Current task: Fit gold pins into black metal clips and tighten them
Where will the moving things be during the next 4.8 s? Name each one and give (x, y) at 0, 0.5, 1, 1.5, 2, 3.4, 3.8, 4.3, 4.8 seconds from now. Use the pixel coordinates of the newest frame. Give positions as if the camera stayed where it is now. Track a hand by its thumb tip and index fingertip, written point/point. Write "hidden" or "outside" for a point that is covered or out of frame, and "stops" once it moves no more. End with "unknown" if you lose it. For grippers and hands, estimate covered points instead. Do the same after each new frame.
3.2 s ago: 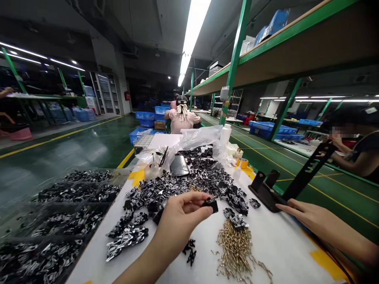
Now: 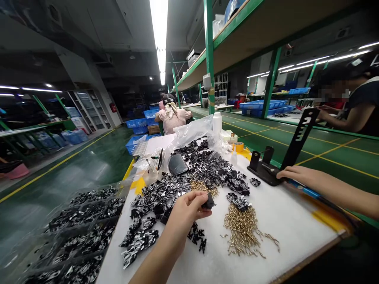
black and silver metal clip: (208, 202) (197, 189) (195, 190) (188, 186) (188, 189) (199, 203) (197, 202) (201, 206) (203, 209)
blue-handled soldering iron: (294, 184) (286, 178) (278, 176) stops
left hand: (210, 193)/(211, 197) (196, 186)/(195, 183) (190, 188)/(191, 184) (187, 188)/(184, 182) (184, 190)/(186, 183) (215, 200)/(213, 196) (213, 199)/(209, 195) (215, 204)/(214, 200) (213, 210)/(213, 207)
right hand: (294, 176)/(278, 178) (283, 178)/(277, 176) (215, 198)/(220, 200) (231, 221)/(234, 225) (236, 223)/(234, 229) (218, 200)/(216, 203) (217, 202)/(214, 205) (217, 207)/(215, 212) (221, 208)/(216, 212)

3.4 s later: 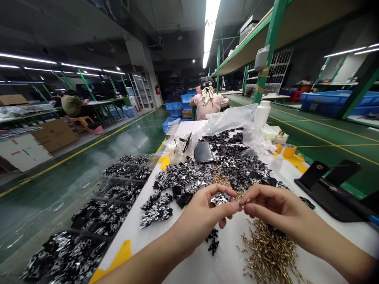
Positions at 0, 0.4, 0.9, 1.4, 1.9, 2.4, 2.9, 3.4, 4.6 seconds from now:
black and silver metal clip: (220, 200) (217, 198) (221, 204) (222, 208) (218, 194) (232, 195) (234, 198) (234, 200) (238, 200)
small gold pin: (240, 204) (244, 204) (240, 205) (241, 203) (242, 201) (243, 200) (239, 200) (239, 195) (244, 194)
left hand: (241, 204)/(238, 198) (239, 203)/(234, 195) (240, 209)/(239, 205) (235, 214)/(236, 211) (221, 203)/(231, 191) (236, 199)/(233, 188) (239, 205)/(238, 193) (241, 210)/(237, 197) (243, 209)/(239, 196)
right hand: (245, 206)/(241, 208) (243, 208)/(237, 209) (241, 213)/(238, 217) (246, 215)/(238, 218) (250, 206)/(245, 209) (255, 207)/(251, 209) (251, 211)/(244, 212) (248, 205)/(247, 212) (250, 199)/(247, 202)

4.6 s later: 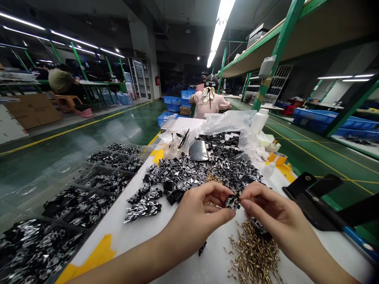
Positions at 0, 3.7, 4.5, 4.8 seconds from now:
left hand: (237, 212)/(234, 198) (244, 209)/(242, 212) (232, 199)/(232, 191) (231, 197)/(233, 189)
right hand: (245, 202)/(241, 205) (359, 187)/(319, 236) (246, 206)/(239, 204) (244, 207)/(241, 206)

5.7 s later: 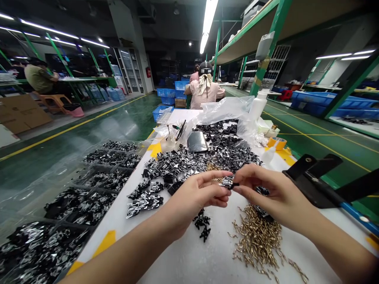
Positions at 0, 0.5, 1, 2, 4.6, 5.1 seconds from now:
black and silver metal clip: (227, 183) (227, 185) (228, 186) (223, 189) (228, 201) (226, 200)
blue-handled soldering iron: (338, 200) (338, 200) (338, 200) (338, 200) (337, 257) (335, 256)
left hand: (230, 191)/(234, 173) (228, 192)/(237, 176) (229, 193)/(240, 179) (221, 194)/(232, 189) (226, 207)/(215, 204) (223, 206)/(210, 204)
right hand: (237, 188)/(236, 187) (236, 190)/(231, 188) (238, 186)/(232, 182) (240, 200)/(229, 196) (348, 272)/(310, 268) (337, 265)/(312, 270)

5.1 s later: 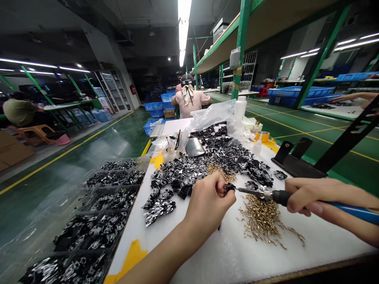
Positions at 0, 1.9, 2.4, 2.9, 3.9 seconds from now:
black and silver metal clip: (229, 188) (228, 175) (210, 165) (215, 168) (224, 177)
blue-handled soldering iron: (305, 203) (330, 178) (321, 170) stops
small black fastener piece: hidden hidden hidden (217, 215) (228, 177)
left hand: (228, 194)/(217, 194) (230, 178)/(222, 175) (218, 168)/(215, 161) (220, 169)/(217, 164) (228, 179)/(225, 177)
right hand: (305, 207)/(296, 218) (284, 151)/(281, 147) (230, 201)/(223, 203) (224, 210)/(219, 215) (235, 182)/(233, 184)

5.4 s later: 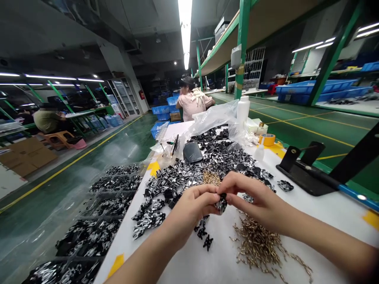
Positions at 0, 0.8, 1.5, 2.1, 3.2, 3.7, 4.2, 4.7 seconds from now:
blue-handled soldering iron: (336, 185) (336, 185) (336, 185) (352, 208) (301, 260) (305, 259) (315, 270) (326, 275)
left hand: (223, 197)/(228, 196) (223, 201)/(224, 190) (223, 206)/(219, 200) (221, 195)/(216, 192) (224, 208)/(214, 210) (221, 209)/(208, 215) (224, 209)/(207, 215) (225, 208)/(205, 214)
right hand: (229, 195)/(222, 197) (223, 193)/(227, 196) (360, 173)/(335, 161) (359, 195)/(322, 190) (320, 260)/(307, 274) (320, 258)/(309, 272) (327, 263)/(307, 274) (340, 260)/(313, 273)

